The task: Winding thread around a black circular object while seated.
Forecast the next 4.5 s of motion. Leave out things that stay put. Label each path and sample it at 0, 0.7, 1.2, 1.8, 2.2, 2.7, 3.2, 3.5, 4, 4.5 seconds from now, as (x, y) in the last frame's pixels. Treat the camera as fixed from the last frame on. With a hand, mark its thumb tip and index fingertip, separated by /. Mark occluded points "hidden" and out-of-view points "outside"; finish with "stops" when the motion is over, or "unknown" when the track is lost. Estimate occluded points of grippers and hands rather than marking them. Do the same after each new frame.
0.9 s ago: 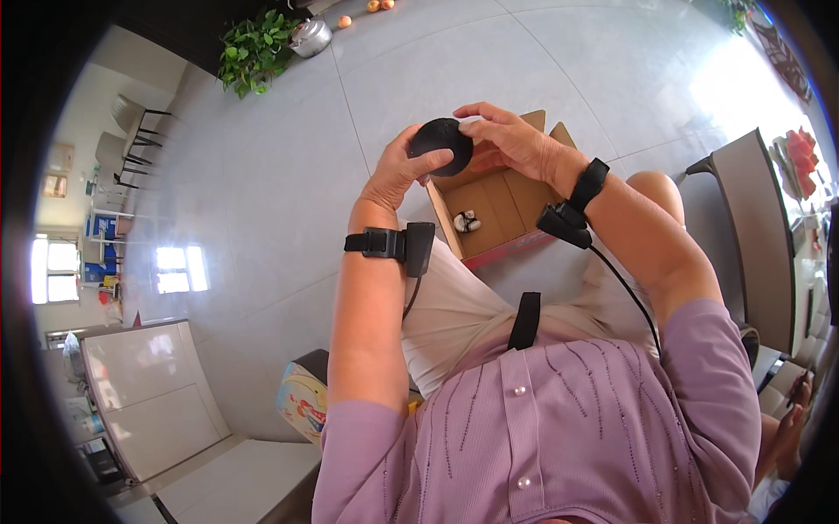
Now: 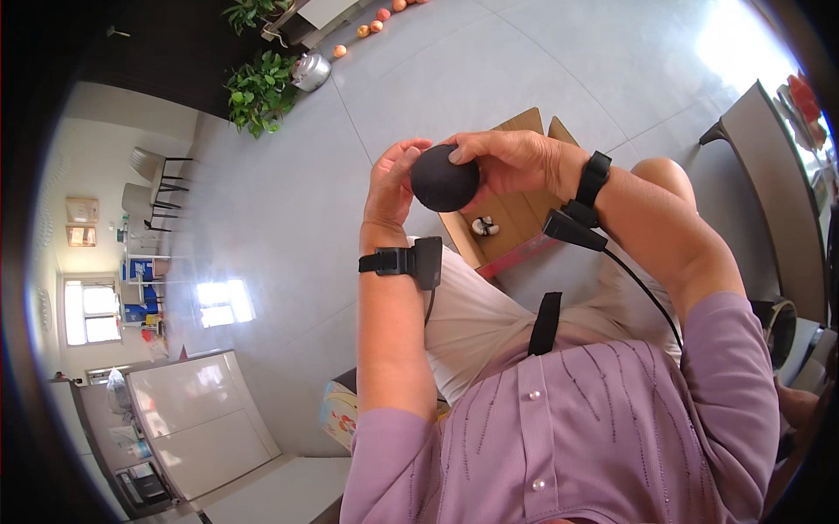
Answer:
black round ball of thread: (444, 178) (456, 121) (449, 179) (452, 120) (456, 164) (442, 169) (438, 141) (442, 148) (460, 127) (450, 182)
left hand: (414, 148)/(425, 141) (444, 169)/(447, 168) (418, 152)/(418, 149) (440, 160)/(443, 164) (428, 160)/(426, 156) (409, 144)/(413, 144) (413, 143)/(420, 148) (415, 145)/(422, 150) (435, 166)/(438, 164) (421, 152)/(422, 152)
right hand: (454, 152)/(436, 164) (455, 111)/(459, 98) (453, 171)/(442, 158) (460, 107)/(456, 99) (448, 164)/(448, 142) (451, 147)/(430, 153) (450, 122)/(437, 124) (447, 133)/(431, 133) (451, 123)/(460, 109) (452, 178)/(438, 167)

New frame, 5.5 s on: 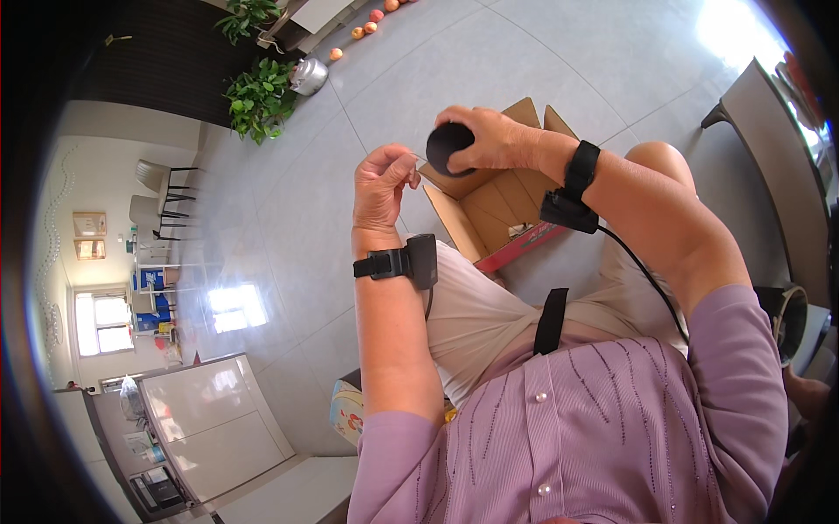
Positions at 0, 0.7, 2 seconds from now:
black round ball of thread: (452, 149) (427, 159) (432, 175)
right hand: (455, 165)/(440, 128) (437, 156)/(408, 144) (441, 176)/(409, 155)

